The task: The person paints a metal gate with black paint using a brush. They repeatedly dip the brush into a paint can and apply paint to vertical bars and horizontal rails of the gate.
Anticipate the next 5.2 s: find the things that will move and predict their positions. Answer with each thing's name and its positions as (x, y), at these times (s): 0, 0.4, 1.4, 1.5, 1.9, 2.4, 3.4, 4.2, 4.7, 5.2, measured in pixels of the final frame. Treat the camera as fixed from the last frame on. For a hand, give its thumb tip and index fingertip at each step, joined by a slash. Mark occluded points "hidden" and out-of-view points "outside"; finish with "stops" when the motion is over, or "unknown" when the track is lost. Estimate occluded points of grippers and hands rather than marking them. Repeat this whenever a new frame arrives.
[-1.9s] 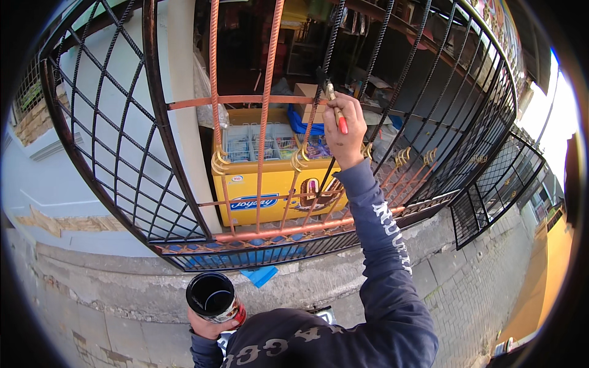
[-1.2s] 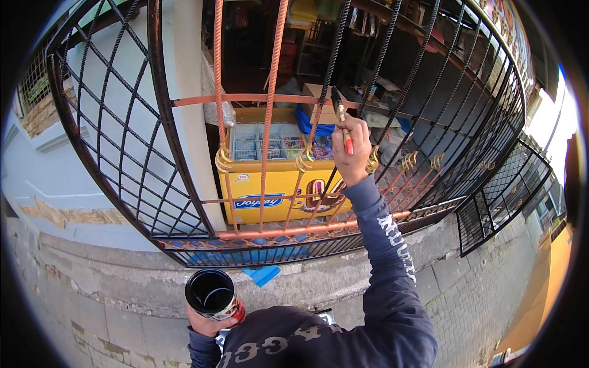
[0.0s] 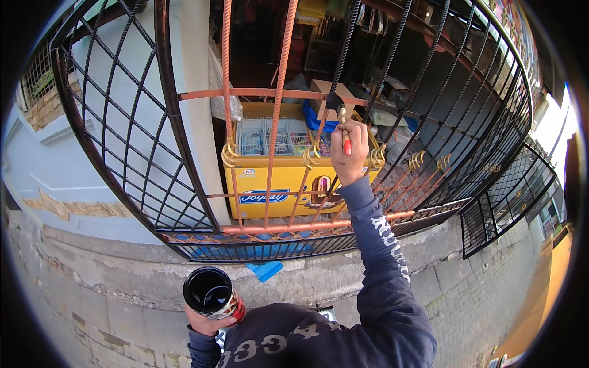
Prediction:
paintbrush with red-tipped wooden handle: (342, 120) (335, 122) (333, 129) (335, 127) (329, 130) (326, 136) (333, 143) (326, 147) stops
open can of black paint: (213, 294) (213, 289) (213, 291) (212, 291) (221, 292) (234, 299) (240, 313) stops
left hand: (237, 318)/(209, 281) (237, 312)/(208, 273) (237, 314)/(208, 276) (237, 314)/(209, 278) (244, 316)/(215, 280) (260, 319)/(225, 286) (269, 334)/(231, 302) (262, 338)/(219, 307) stops
right hand: (335, 130)/(340, 125) (331, 133)/(336, 129) (325, 142)/(326, 136) (327, 144)/(328, 136) (327, 148)/(327, 140) (321, 155)/(321, 147) (335, 145)/(341, 141) (325, 152)/(330, 147) (314, 159)/(318, 154) (312, 157)/(314, 152)

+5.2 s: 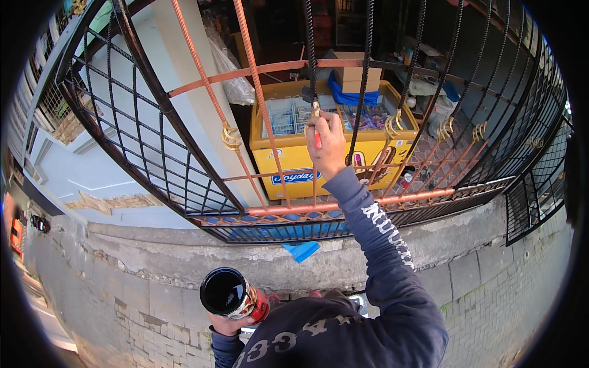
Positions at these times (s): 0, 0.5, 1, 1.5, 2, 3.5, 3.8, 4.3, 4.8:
paintbrush with red-tipped wooden handle: (317, 116) (315, 124) (314, 128) (317, 127) (337, 127) (341, 104) (340, 124) (263, 256) (182, 278)
open can of black paint: (232, 295) (231, 293) (230, 293) (234, 292) (230, 294) (236, 294) (239, 290) (238, 272) (188, 287)
left hand: (254, 319)/(221, 283) (253, 318)/(221, 281) (253, 317)/(223, 281) (255, 317)/(224, 278) (252, 317)/(224, 281) (258, 317)/(225, 280) (264, 311)/(234, 276) (258, 290)/(215, 260) (205, 290)/(160, 274)
right hand: (306, 132)/(306, 125) (309, 138)/(310, 132) (314, 137)/(314, 133) (313, 137)/(315, 132) (330, 138)/(332, 133) (336, 113)/(338, 108) (352, 133)/(352, 128) (276, 257)/(277, 247) (183, 283)/(180, 275)

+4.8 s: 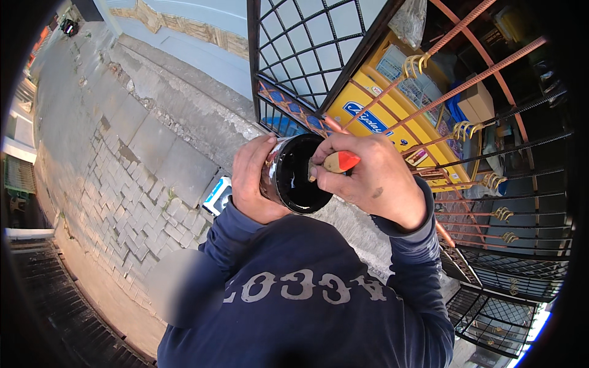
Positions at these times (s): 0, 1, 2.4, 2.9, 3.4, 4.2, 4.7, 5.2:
paintbrush with red-tipped wooden handle: (324, 167) (286, 132) (308, 130) (307, 133) (317, 146) (390, 170) (510, 166) (513, 119)
open can of black paint: (296, 174) (251, 153) (278, 143) (282, 146) (281, 146) (288, 148) (297, 169) (289, 169)
left hand: (306, 187)/(269, 135) (262, 171)/(224, 122) (276, 166)/(259, 112) (280, 169)/(264, 117) (280, 169)/(262, 116) (290, 180)/(276, 120) (301, 203)/(287, 142) (298, 195)/(289, 147)
right hand: (320, 175)/(322, 161) (282, 141)/(287, 125) (308, 136)/(316, 126) (300, 142)/(308, 129) (328, 158)/(318, 150) (402, 176)/(400, 169) (501, 161)/(510, 163) (508, 123)/(515, 122)

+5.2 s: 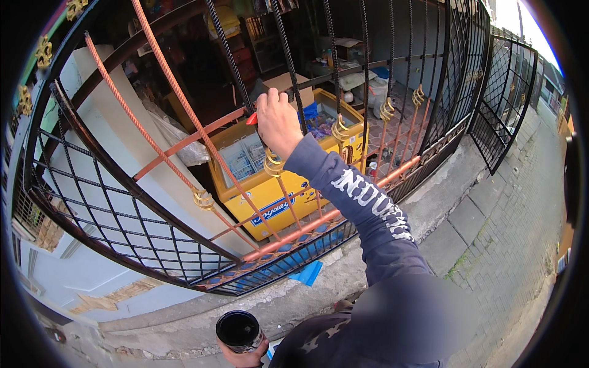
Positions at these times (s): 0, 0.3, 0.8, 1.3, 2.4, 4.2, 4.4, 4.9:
paintbrush with red-tipped wooden handle: (261, 107) (259, 102) (258, 103) (258, 104) (283, 115) (304, 117) (296, 118) (292, 112)
open can of black paint: (240, 332) (240, 332) (238, 333) (237, 333) (247, 329) (271, 329) (268, 329) (261, 327)
left hand: (262, 336)/(226, 323) (264, 337)/(228, 323) (262, 337)/(228, 323) (261, 338)/(226, 326) (274, 338)/(234, 325) (300, 334)/(256, 323) (300, 336)/(254, 323) (294, 329)/(248, 319)
right hand: (265, 115)/(265, 106) (262, 108)/(264, 100) (262, 112)/(264, 103) (262, 107)/(264, 98) (276, 138)/(272, 127) (305, 120)/(309, 118) (298, 123)/(301, 119) (293, 115)/(295, 112)

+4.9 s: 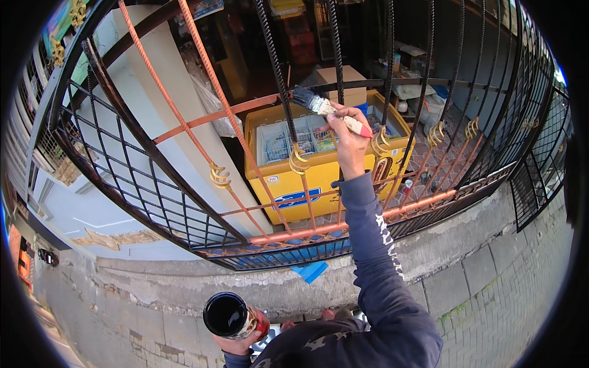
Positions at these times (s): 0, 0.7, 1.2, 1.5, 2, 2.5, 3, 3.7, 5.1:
paintbrush with red-tipped wooden handle: (330, 110) (329, 113) (326, 113) (324, 111) (338, 111) (303, 125) (307, 124) (304, 129) (349, 278)
open can of black paint: (233, 317) (235, 313) (237, 315) (239, 317) (238, 316) (237, 319) (237, 319) (243, 315) (265, 297)
left hand: (263, 330)/(225, 306) (262, 329)/(225, 302) (264, 328)/(229, 303) (266, 330)/(229, 305) (267, 332)/(232, 306) (265, 332)/(229, 309) (265, 334)/(230, 308) (271, 331)/(237, 303) (284, 320)/(271, 286)
right hand: (330, 114)/(334, 111) (324, 117)/(330, 115) (322, 119)/(325, 115) (324, 116)/(324, 114) (334, 116)/(336, 111) (304, 145)/(302, 141) (308, 146)/(306, 142) (304, 150)/(302, 145) (349, 275)/(353, 274)

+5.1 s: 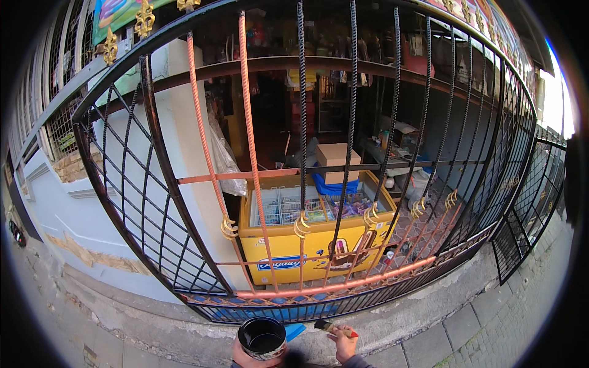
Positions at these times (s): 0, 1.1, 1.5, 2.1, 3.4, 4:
paintbrush with red-tipped wooden handle: (336, 330) (275, 348) (259, 343) (264, 314) (161, 334) (157, 326)
open can of black paint: (261, 339) (225, 345) (217, 340) (190, 331) (172, 339) (168, 334)
left hand: (279, 359)/(267, 330) outside/(210, 322) outside/(210, 326) (204, 355)/(174, 314) (183, 348)/(145, 321) (180, 342)/(146, 318)
right hand: (336, 328)/(339, 327) (258, 335)/(252, 332) (246, 333)/(243, 331) (271, 318)/(272, 312) (164, 341)/(162, 333) (159, 331)/(156, 323)

